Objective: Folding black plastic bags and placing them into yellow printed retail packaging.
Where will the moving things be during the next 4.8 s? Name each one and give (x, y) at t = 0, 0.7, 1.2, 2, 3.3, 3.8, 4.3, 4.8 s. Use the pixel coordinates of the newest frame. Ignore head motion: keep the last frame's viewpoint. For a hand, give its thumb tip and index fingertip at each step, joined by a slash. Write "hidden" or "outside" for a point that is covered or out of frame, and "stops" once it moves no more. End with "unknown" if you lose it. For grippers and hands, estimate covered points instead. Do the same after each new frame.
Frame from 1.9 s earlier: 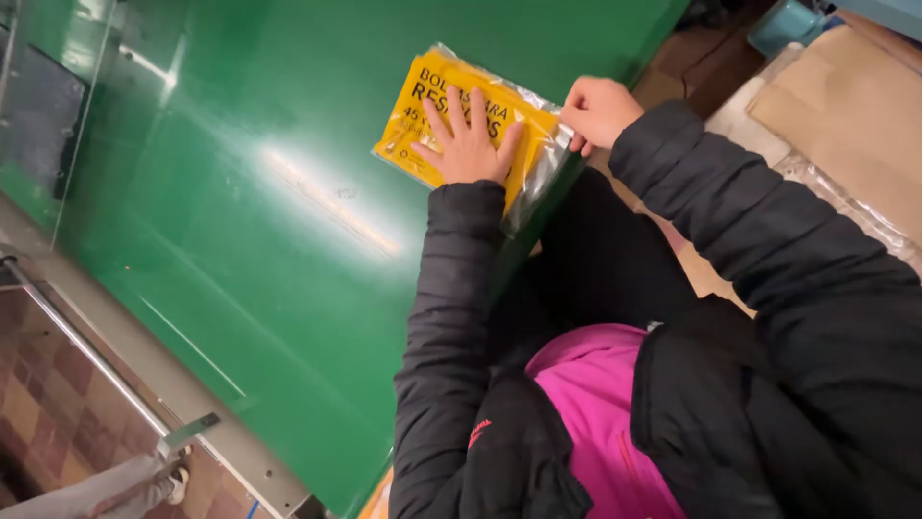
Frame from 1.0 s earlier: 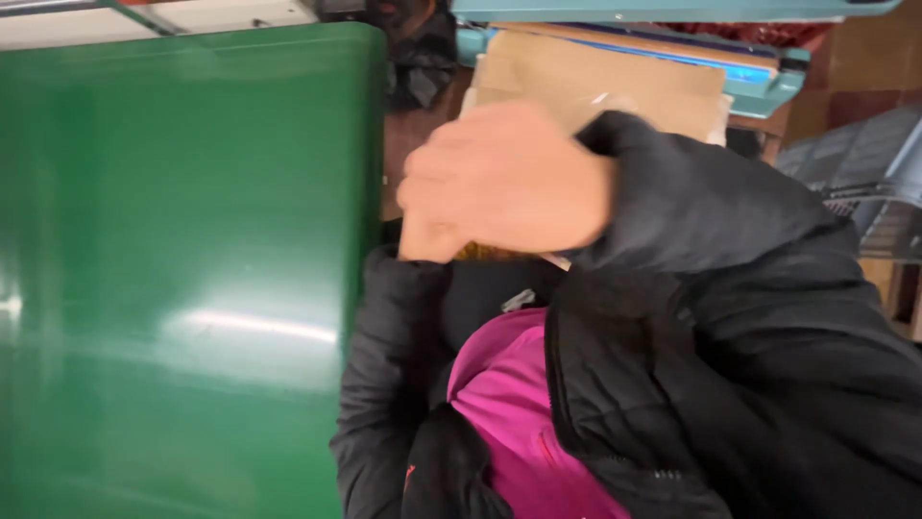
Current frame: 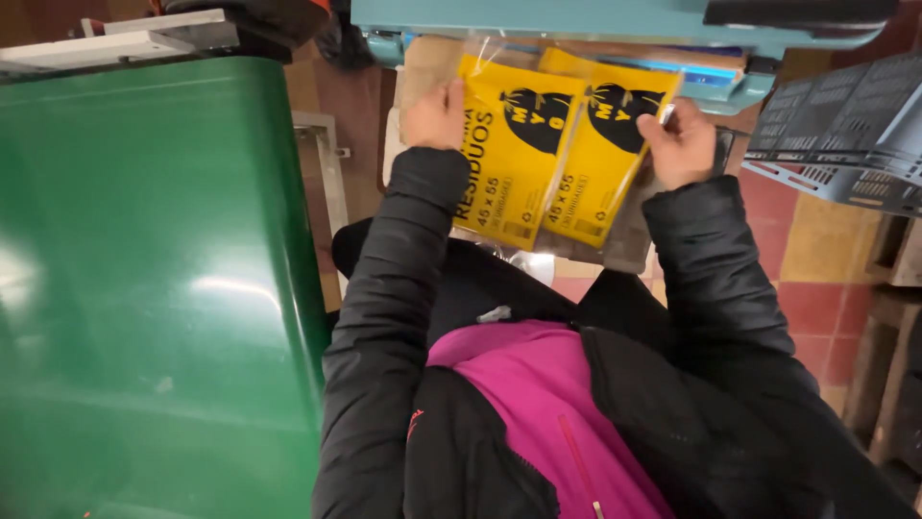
yellow printed bag package: (516, 151) (478, 135) (456, 140) (456, 135) (456, 135) (483, 153) (485, 178) (482, 188)
yellow printed bag package: (605, 151) (603, 146) (590, 146) (591, 151) (591, 151) (592, 157) (610, 135) (649, 177)
teal heat sealer arm: (619, 17) (619, 17) (619, 17) (561, 51) (543, 63) (505, 57) stops
left hand: (458, 81)/(455, 91) (412, 69)/(404, 70) (500, 109)/(462, 60) (569, 176)/(560, 118) (463, 139)/(413, 119) (444, 126)/(434, 121) (453, 173)/(449, 168) (441, 179)/(437, 182)
right hand: (641, 122)/(646, 111) (658, 115)/(690, 85) (530, 159)/(533, 93) (629, 47)/(635, 34) (634, 39)/(633, 31) (645, 134)/(667, 120) (626, 111)/(674, 80) (694, 138)/(702, 95)

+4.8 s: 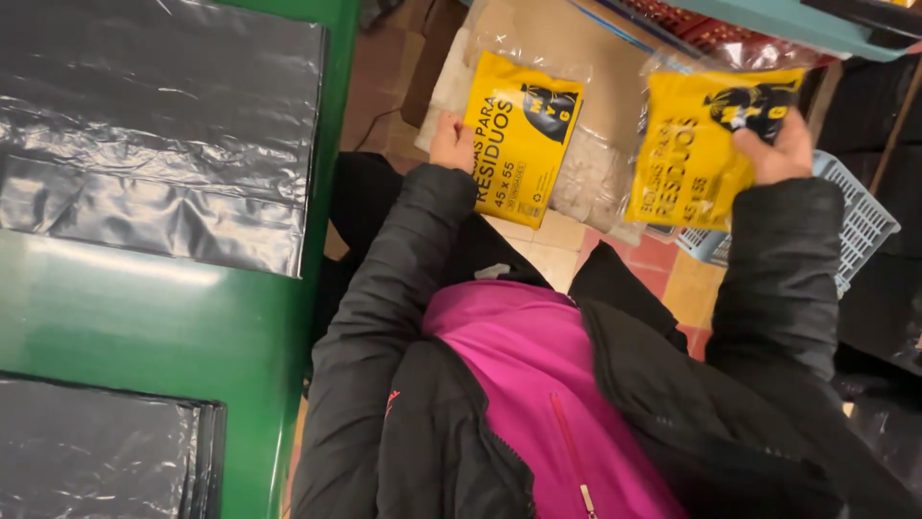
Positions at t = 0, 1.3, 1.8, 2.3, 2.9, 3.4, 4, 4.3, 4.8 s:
yellow printed bag package: (521, 137) outside outside outside hidden hidden hidden hidden hidden
stack of black plastic bags: (104, 454) hidden hidden hidden outside (121, 504) (138, 509) (168, 490) (102, 401)
left hand: (467, 124)/(461, 126) outside outside outside (232, 457)/(191, 465) (202, 498)/(184, 504) outside outside (73, 518)/(85, 500)
right hand: (737, 128)/(751, 94) outside unknown

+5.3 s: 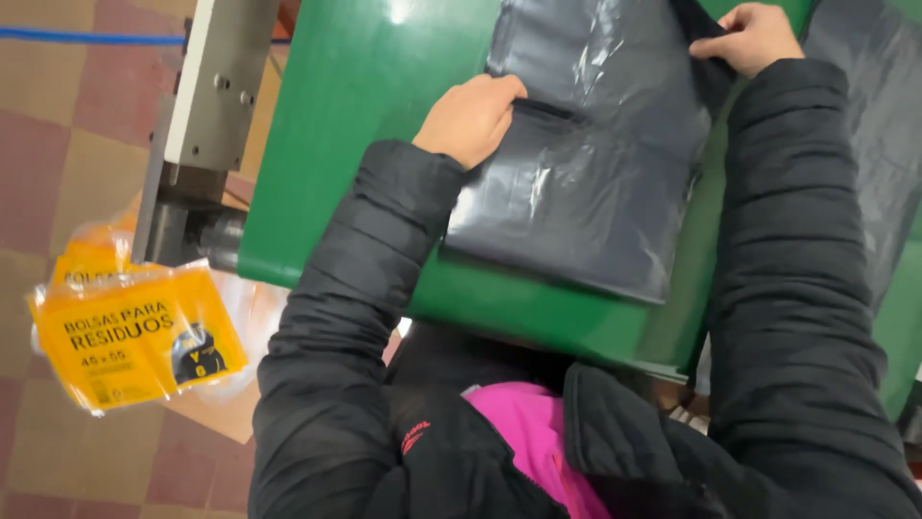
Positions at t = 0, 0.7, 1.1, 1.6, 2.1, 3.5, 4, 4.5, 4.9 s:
stack of black plastic bags: (583, 151) (560, 189) (587, 189) (588, 201) (580, 215) (544, 183) stops
stack of black plastic bags: (872, 144) (872, 144) (872, 144) (872, 144) (872, 144) (770, 210) (770, 213) (757, 258) (763, 272)
left hand: (508, 103)/(517, 88) (451, 92)/(455, 96) (556, 142)/(566, 92) (496, 262)/(517, 206) (538, 165)/(523, 199) (713, 175)/(705, 154) (701, 181)/(681, 179) (702, 186)/(670, 200) (696, 186)/(666, 195)
right hand: (701, 46)/(729, 29) (642, 282)/(635, 259) (589, 167)/(617, 114) (582, 268)/(626, 216) (598, 291)/(591, 273) (821, 250)/(851, 244) unknown

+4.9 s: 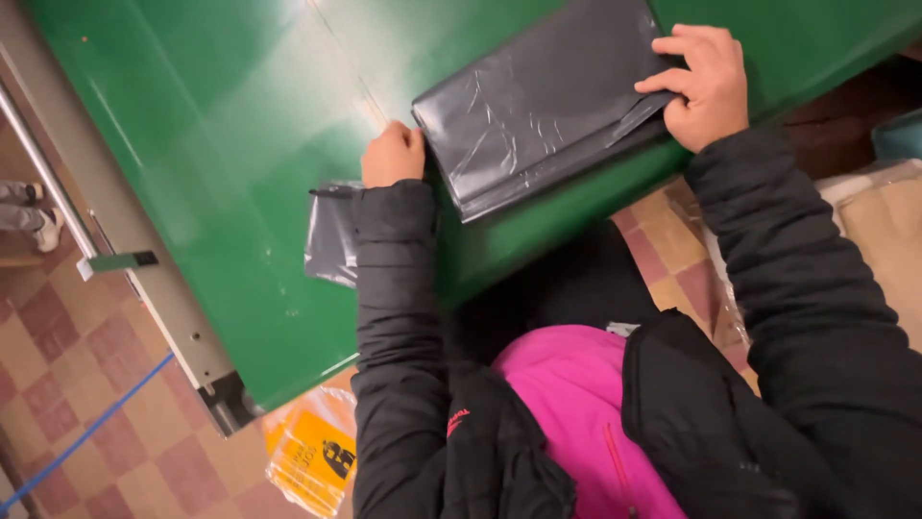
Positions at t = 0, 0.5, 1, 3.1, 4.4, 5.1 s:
stack of black plastic bags: (545, 108) (599, 117) (634, 93) (495, 142) (521, 249) (516, 204)
yellow printed bag package: hidden hidden hidden (196, 454) (463, 105) (455, 102)
left hand: (425, 127)/(430, 147) (545, 224)/(536, 215) (561, 77)/(540, 79) (245, 406)/(245, 399) (534, 143)/(527, 130) (450, 181)/(435, 163)
right hand: (680, 94)/(647, 90) (561, 219)/(537, 184) (689, 107)/(663, 98) (568, 102)/(555, 100) (535, 215)/(548, 185) (540, 166)/(555, 119)

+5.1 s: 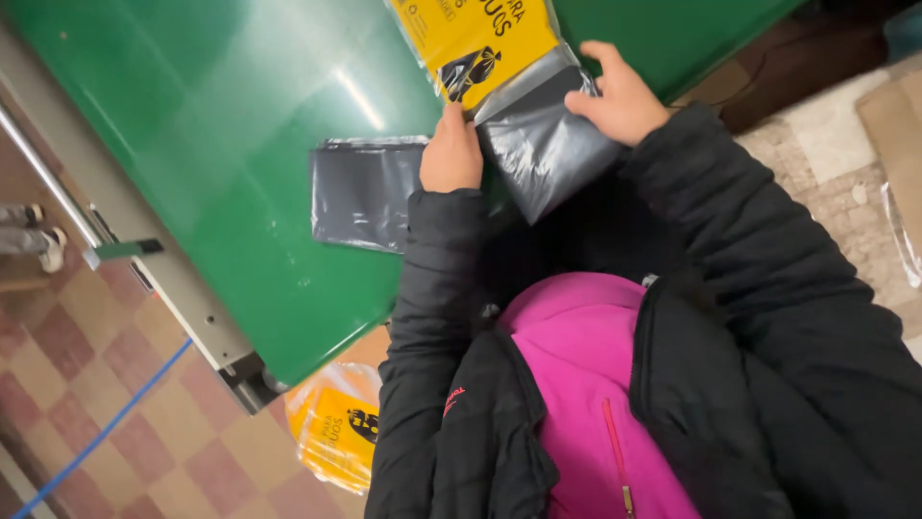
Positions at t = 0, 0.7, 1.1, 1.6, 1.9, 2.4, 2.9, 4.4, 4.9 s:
stack of black plastic bags: (367, 192) (367, 192) (367, 192) (411, 187) (427, 172) (468, 115) (456, 138) (449, 207) (433, 212)
stack of black plastic bags: (550, 141) (512, 95) hidden hidden hidden hidden hidden hidden hidden
yellow printed bag package: (478, 36) (520, 138) (496, 11) (556, 44) stops
yellow printed bag package: (343, 437) (343, 437) (343, 437) (343, 437) (343, 437) (354, 429) (341, 440) (315, 180) (297, 191)
left hand: (473, 131)/(456, 113) (415, 165)/(398, 156) (312, 171)/(306, 172) (370, 196)/(341, 188) (319, 370)/(320, 369) (374, 387)/(373, 392) (346, 420)/(351, 416) (373, 183)/(361, 178) (366, 193)/(350, 188)
right hand: (567, 104)/(578, 53) outside/(599, 29) outside (407, 189)/(378, 153) (430, 157)/(419, 144) (481, 79)/(496, 81) (476, 113)/(479, 107) (458, 182)/(443, 165) (409, 177)/(414, 157)

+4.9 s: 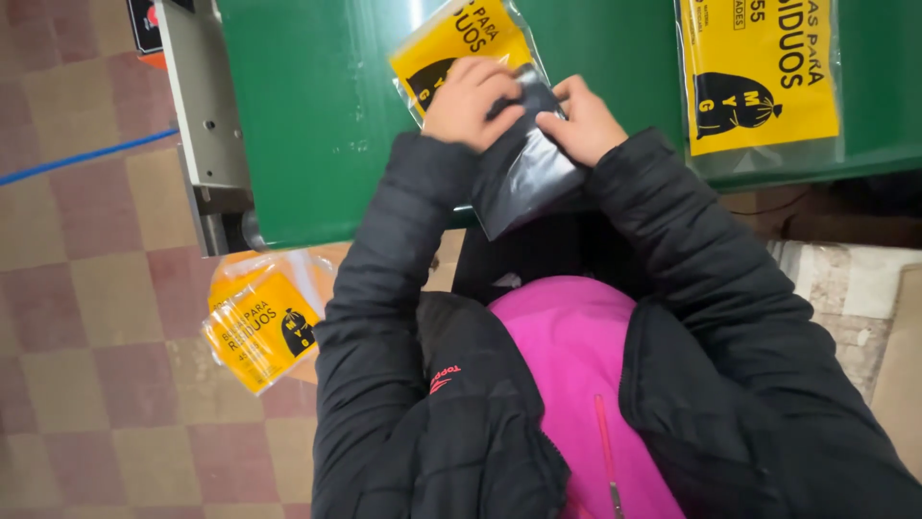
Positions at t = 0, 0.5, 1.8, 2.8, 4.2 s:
yellow printed bag package: (761, 72) (761, 72) (761, 72) hidden (850, 423)
yellow printed bag package: (461, 55) (435, 33) outside (747, 14) (858, 340)
left hand: (512, 103)/(501, 88) (431, 139)/(420, 140) outside (759, 62)/outside outside
right hand: (541, 115)/(549, 99) (531, 65)/(533, 76) (842, 58)/(846, 71) (828, 86)/(847, 68) (899, 453)/(895, 452)

